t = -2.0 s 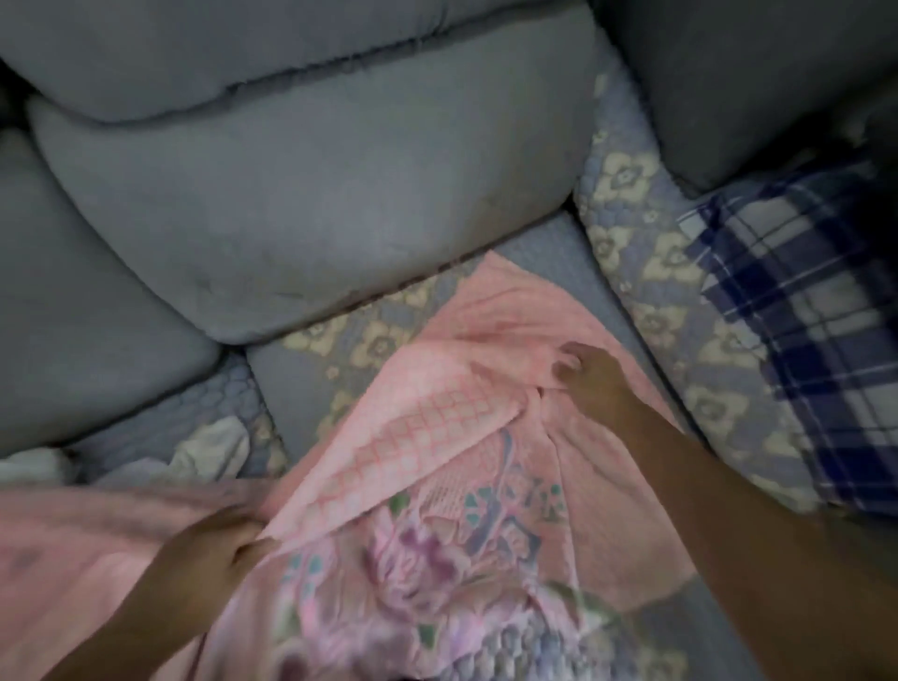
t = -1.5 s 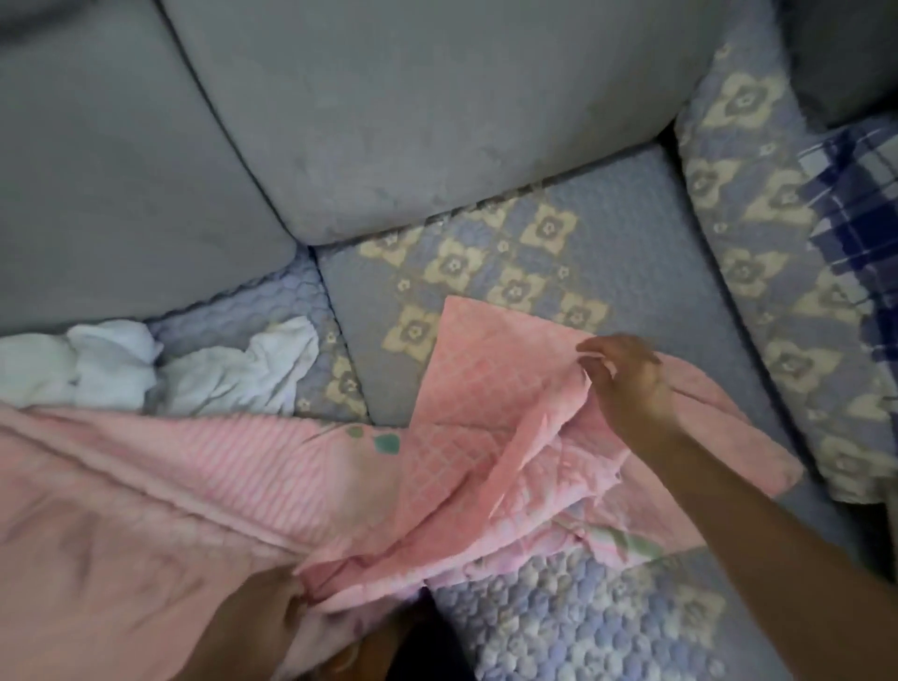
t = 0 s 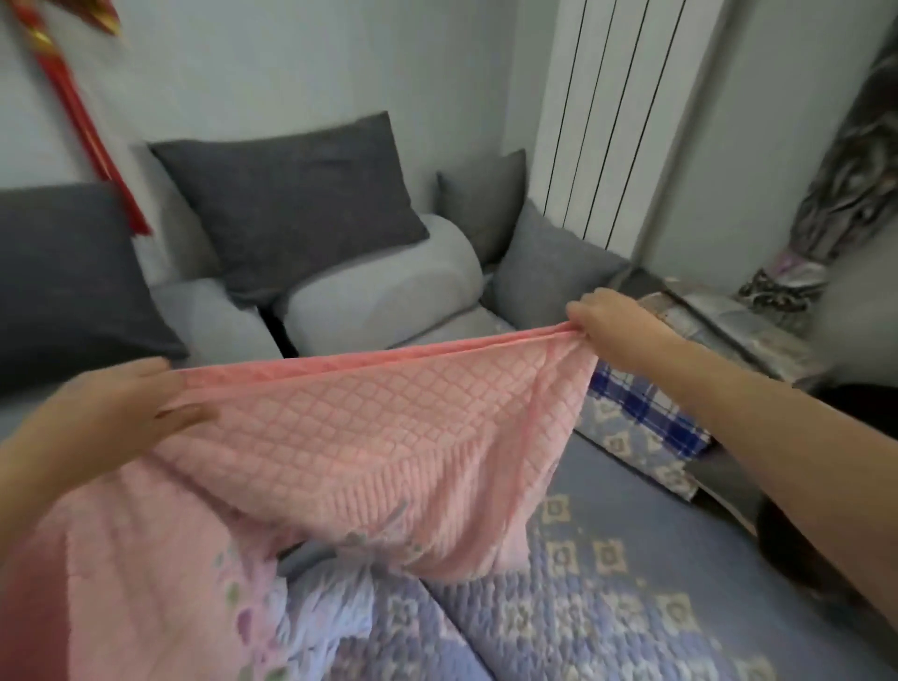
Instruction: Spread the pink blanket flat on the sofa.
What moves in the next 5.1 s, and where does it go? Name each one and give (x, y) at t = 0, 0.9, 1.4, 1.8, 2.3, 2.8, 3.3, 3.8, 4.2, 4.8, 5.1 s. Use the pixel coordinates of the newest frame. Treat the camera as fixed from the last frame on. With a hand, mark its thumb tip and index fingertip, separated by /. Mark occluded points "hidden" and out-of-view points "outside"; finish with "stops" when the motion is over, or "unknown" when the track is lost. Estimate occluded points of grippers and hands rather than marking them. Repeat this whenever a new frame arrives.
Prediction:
pink floral blanket: (309, 470) (248, 564) (245, 575) (311, 540) (472, 558) outside outside outside outside (470, 583) (460, 555)
left hand: (207, 399)/(164, 411) (81, 482)/(81, 481) (64, 511)/(74, 505) (202, 540)/(166, 573) (422, 633)/(389, 659) (357, 638)/(364, 680) outside outside (295, 642)/outside (349, 568)/(348, 577) (345, 514)/(342, 529)
right hand: (591, 331)/(584, 332) (507, 414)/(507, 402) (520, 382)/(517, 384) (602, 249)/(585, 233) (634, 201)/(621, 191) (477, 378)/(476, 375) (497, 486)/(509, 485) (584, 416)/(577, 409) (678, 373)/(678, 367) (627, 333)/(624, 324) (551, 410)/(548, 403)

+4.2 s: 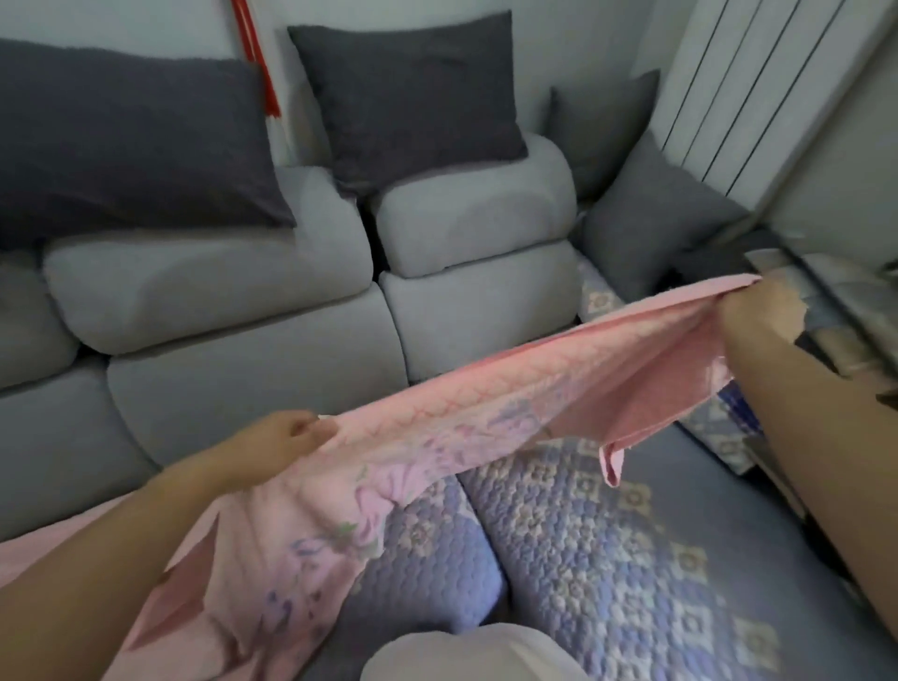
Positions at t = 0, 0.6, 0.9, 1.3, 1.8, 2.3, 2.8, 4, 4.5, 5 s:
pink floral blanket: (358, 484) (490, 439) (491, 442) (495, 423) (516, 414) (524, 409) (515, 416) (534, 440) (353, 591) (353, 591)
left hand: (342, 417)/(304, 447) (392, 403)/(390, 414) (400, 391)/(395, 401) (378, 396)/(381, 400) (434, 383)/(433, 387) (465, 388)/(459, 381) (441, 383)/(437, 384) (520, 470)/(513, 453) (377, 606)/(367, 601) outside
right hand: (745, 298)/(748, 297) (708, 265)/(708, 257) (612, 351)/(611, 345) (578, 340)/(577, 337) (564, 352)/(581, 358) (585, 352)/(592, 346) (530, 362)/(539, 348) (640, 477)/(645, 455) (470, 480)/(465, 475) (247, 628)/(250, 625)

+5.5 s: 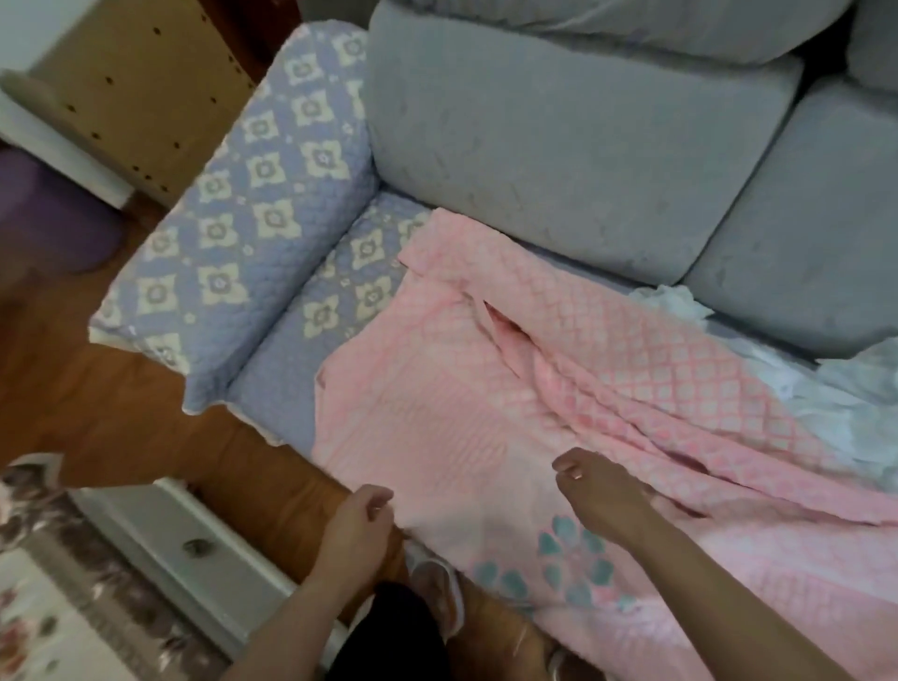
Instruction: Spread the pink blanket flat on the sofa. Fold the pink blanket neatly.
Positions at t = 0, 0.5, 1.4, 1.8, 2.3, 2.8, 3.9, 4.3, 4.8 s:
pink floral blanket: (603, 435) (494, 352) (479, 339) hidden hidden hidden outside (269, 415) (366, 354)
left hand: (387, 505)/(395, 498) (369, 308)/(382, 290) (345, 133)/(358, 137) unknown
right hand: (564, 471)/(552, 466) (464, 300)/(483, 306) (332, 326)/(299, 304) unknown

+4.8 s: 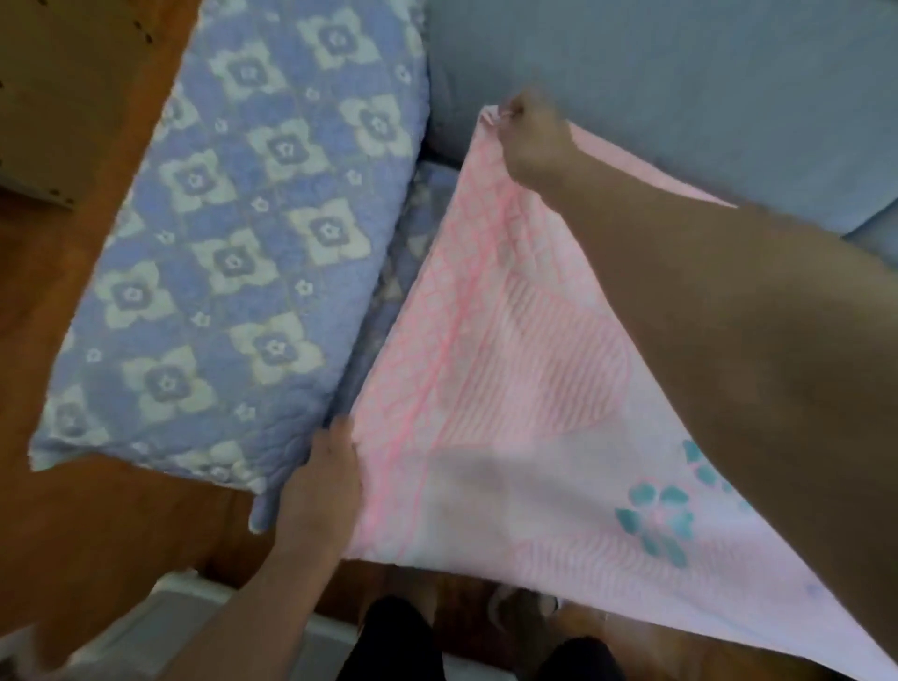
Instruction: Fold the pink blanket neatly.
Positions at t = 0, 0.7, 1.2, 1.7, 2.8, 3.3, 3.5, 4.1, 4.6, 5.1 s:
pink floral blanket: (561, 421) (763, 410) (874, 433) outside outside outside outside (894, 431) outside (806, 443)
left hand: (334, 454)/(339, 435) (579, 332)/(584, 320) (888, 307)/(871, 293) (895, 313)/outside outside outside outside outside outside (565, 472)/(551, 432)
right hand: (503, 122)/(492, 122) (896, 427)/(886, 400) outside outside outside outside outside outside outside (866, 637)/(892, 605)

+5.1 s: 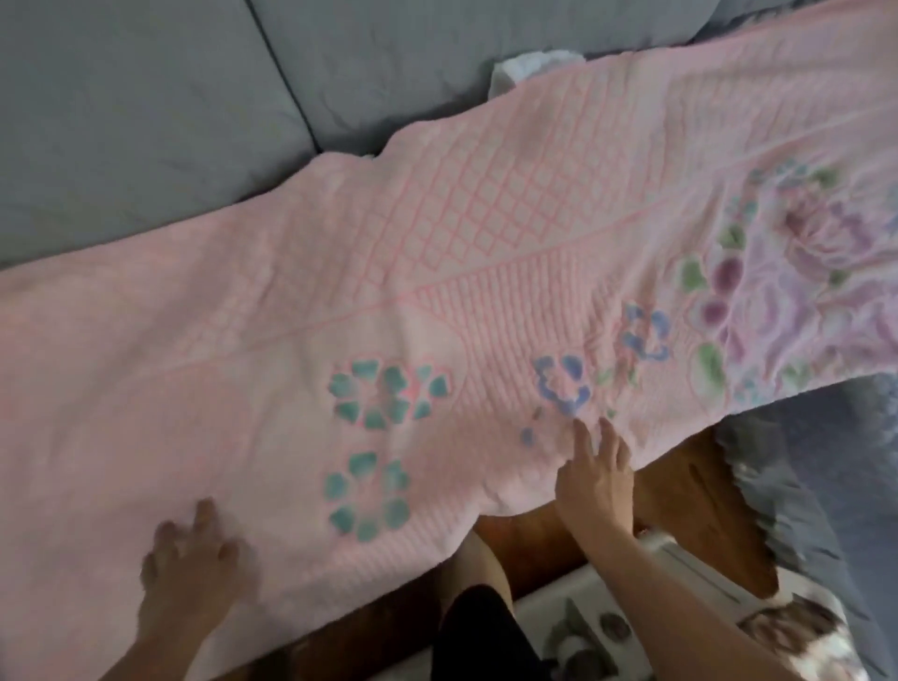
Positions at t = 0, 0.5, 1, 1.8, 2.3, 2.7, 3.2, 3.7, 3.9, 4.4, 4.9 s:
pink floral blanket: (449, 323) (304, 383) (274, 406) (180, 434) (251, 421) (470, 413) (792, 413) outside outside outside (851, 218)
left hand: (230, 547)/(207, 512) (27, 626)/(17, 625) outside outside outside outside unknown
right hand: (571, 463)/(579, 416) (342, 579)/(348, 594) (231, 613)/(228, 613) outside outside outside outside outside outside outside outside

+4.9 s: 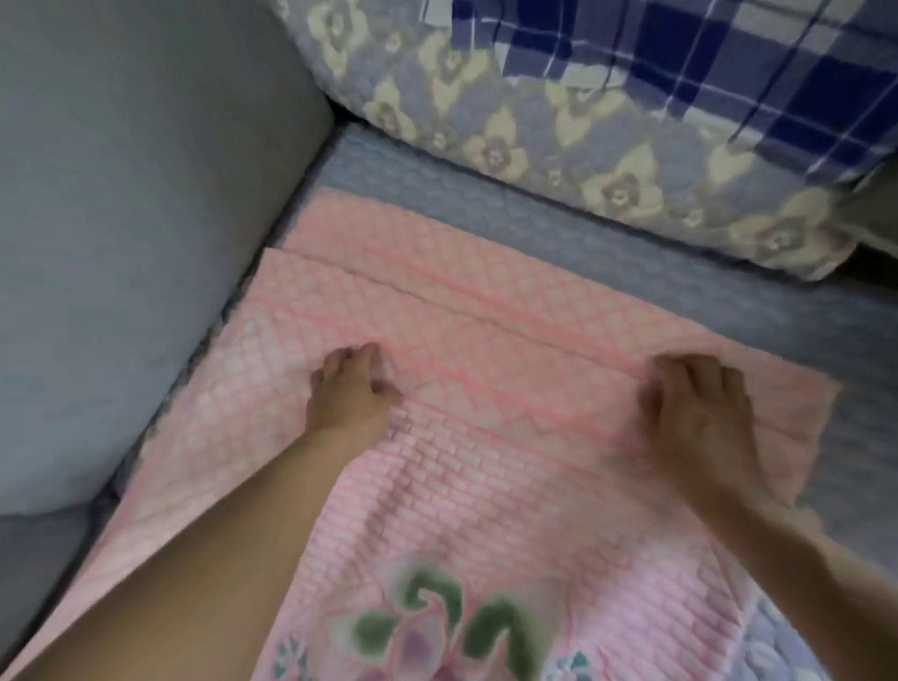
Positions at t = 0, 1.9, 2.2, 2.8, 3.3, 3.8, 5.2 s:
pink floral blanket: (463, 477) (472, 412) (473, 488) outside hidden hidden hidden
right hand: (661, 395)/(670, 377) (720, 313)/(741, 336) (741, 443)/(780, 434) outside unknown

